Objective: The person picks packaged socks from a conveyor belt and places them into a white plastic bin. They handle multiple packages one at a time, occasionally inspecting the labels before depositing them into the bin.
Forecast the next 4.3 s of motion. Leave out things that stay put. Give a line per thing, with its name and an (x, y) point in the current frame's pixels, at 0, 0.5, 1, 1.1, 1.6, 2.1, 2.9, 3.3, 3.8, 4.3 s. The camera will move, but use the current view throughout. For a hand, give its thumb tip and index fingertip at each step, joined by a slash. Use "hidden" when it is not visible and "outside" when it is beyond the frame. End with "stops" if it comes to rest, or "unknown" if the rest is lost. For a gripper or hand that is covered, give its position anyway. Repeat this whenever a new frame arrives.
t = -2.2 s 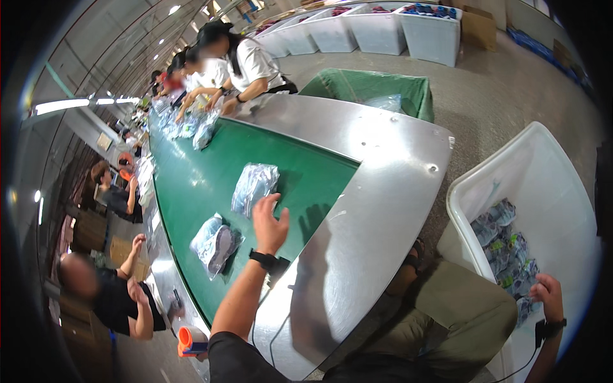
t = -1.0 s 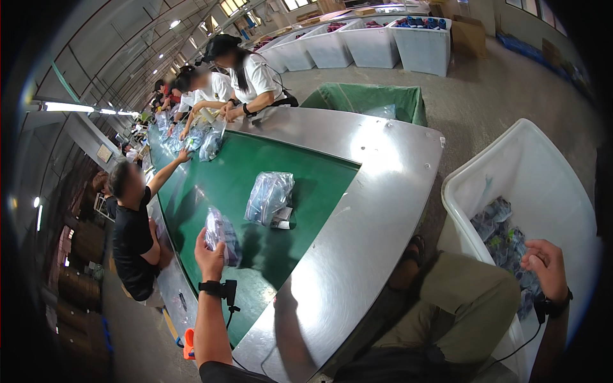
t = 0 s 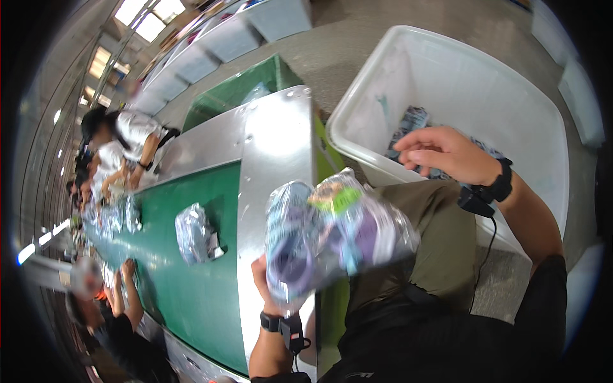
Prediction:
clear bag of blue-purple footwear: (335, 237) (404, 274) (414, 235) (426, 196) (440, 130) (413, 165) hidden hidden hidden hidden
clear bag of blue-purple footwear: (196, 234) (196, 234) (196, 234) (196, 234) (196, 234) (196, 234) (196, 234) (219, 228) (267, 281) (307, 241)
left hand: (251, 259)/(285, 241) (321, 274)/(347, 249) (326, 246)/(350, 223) (299, 235)/(319, 214) (247, 236)/(251, 231) (247, 240)/(251, 235) (197, 245)/(190, 241) (215, 247)/(198, 241) (238, 289)/(228, 270) (280, 255)/(292, 249)
right hand: (411, 157)/(398, 152) (393, 231)/(389, 229) (411, 199)/(405, 191) (428, 157)/(425, 163) (458, 123)/(459, 126) (424, 167)/(430, 162) (492, 160)/(488, 161) (479, 155)/(473, 155) (434, 168)/(423, 159) (338, 217)/(332, 214)

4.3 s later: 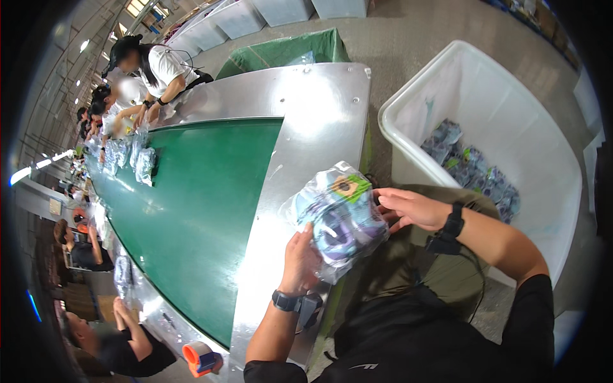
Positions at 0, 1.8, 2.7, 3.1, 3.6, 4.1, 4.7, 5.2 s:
clear bag of blue-purple footwear: (337, 218) (377, 184) (386, 184) (385, 186) (387, 183) (387, 186) (389, 188) (390, 196)
left hand: (307, 227)/(319, 223) (396, 244)/(371, 190) (399, 243)/(380, 194) (406, 249)/(381, 194) (414, 254)/(383, 188) (412, 255)/(381, 189) (408, 255)/(379, 186) (338, 244)/(356, 219)
right hand: (382, 201)/(370, 197) (435, 164)/(416, 149) (433, 158)/(413, 161) (435, 158)/(414, 160) (439, 156)/(417, 159) (439, 157)/(417, 157) (437, 157)/(416, 159) (436, 187)/(419, 183)

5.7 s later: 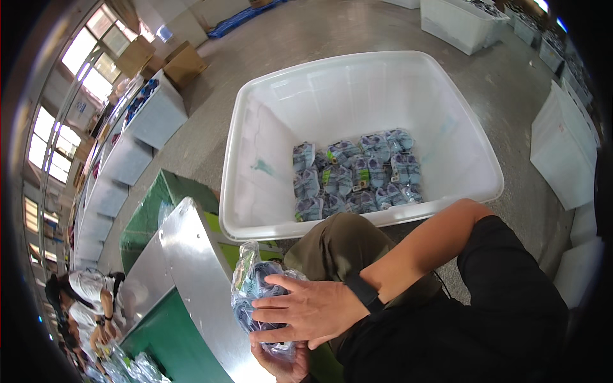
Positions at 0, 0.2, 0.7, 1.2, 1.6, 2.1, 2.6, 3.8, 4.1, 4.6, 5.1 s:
clear bag of blue-purple footwear: (264, 299) (277, 276) (370, 127) (388, 132) stops
clear bag of blue-purple footwear: outside outside outside outside outside outside outside outside outside outside (196, 381)
left hand: (248, 340)/(254, 319) (259, 321)/(266, 293) (261, 325)/(262, 307) (228, 350)/(227, 338) (228, 352)/(221, 344) (234, 317)/(240, 305) (232, 317)/(240, 303) (235, 320)/(239, 306) (222, 365)/(216, 360) outside outside
right hand: (301, 346)/(252, 334) (298, 309)/(263, 291) (381, 136)/(376, 107) (386, 162)/(383, 149) (367, 185)/(353, 173) (258, 300)/(250, 305) (236, 309)/(231, 311) (243, 322)/(234, 321) (244, 325)/(241, 322) stops

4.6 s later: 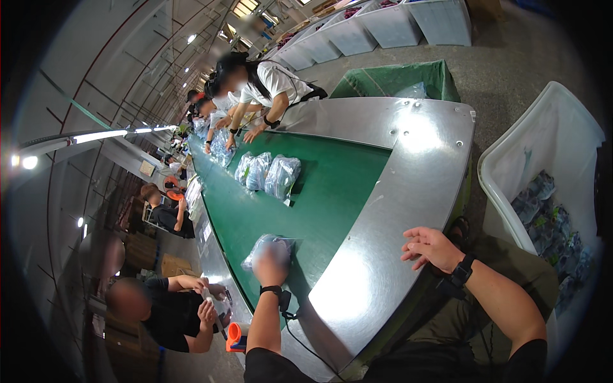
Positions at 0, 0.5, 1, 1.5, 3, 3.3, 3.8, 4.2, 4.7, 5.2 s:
clear bag of blue-purple footwear: (268, 252) (304, 223) (417, 206) (418, 201) (580, 254) (577, 260) (595, 235) hidden hidden hidden
clear bag of blue-purple footwear: (283, 177) (283, 177) (283, 177) (283, 177) (283, 177) (283, 177) (283, 177) (283, 177) (308, 185) (322, 187)
left hand: (283, 271)/(265, 246) (291, 233)/(270, 214) (369, 218)/(388, 208) (381, 217)/(401, 210) (403, 219)/(423, 215) (402, 219)/(422, 215) (402, 220)/(422, 216) (415, 227)/(428, 224) (299, 194)/(289, 189) (311, 194)/(296, 195)
right hand: (411, 244)/(406, 236) (412, 241)/(407, 234) (439, 199)/(441, 189) (434, 217)/(444, 188) (570, 262)/(573, 257) (573, 268)/(574, 262) (587, 257)/(593, 247) (582, 251)/(583, 234) (582, 258)/(585, 238) (580, 264)/(583, 243)

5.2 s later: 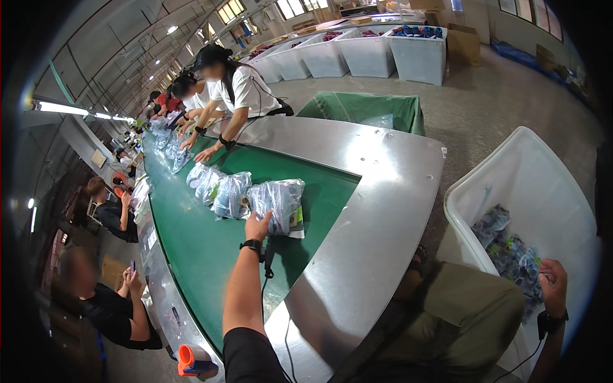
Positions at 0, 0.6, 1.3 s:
clear bag of blue-purple footwear: (278, 206) (291, 208) (317, 235)
left hand: (268, 212)/(251, 211) (289, 229)/(274, 229) (290, 247)/(293, 236)
right hand: (543, 281)/(545, 263) (530, 287)/(532, 268) (497, 293)/(496, 271)

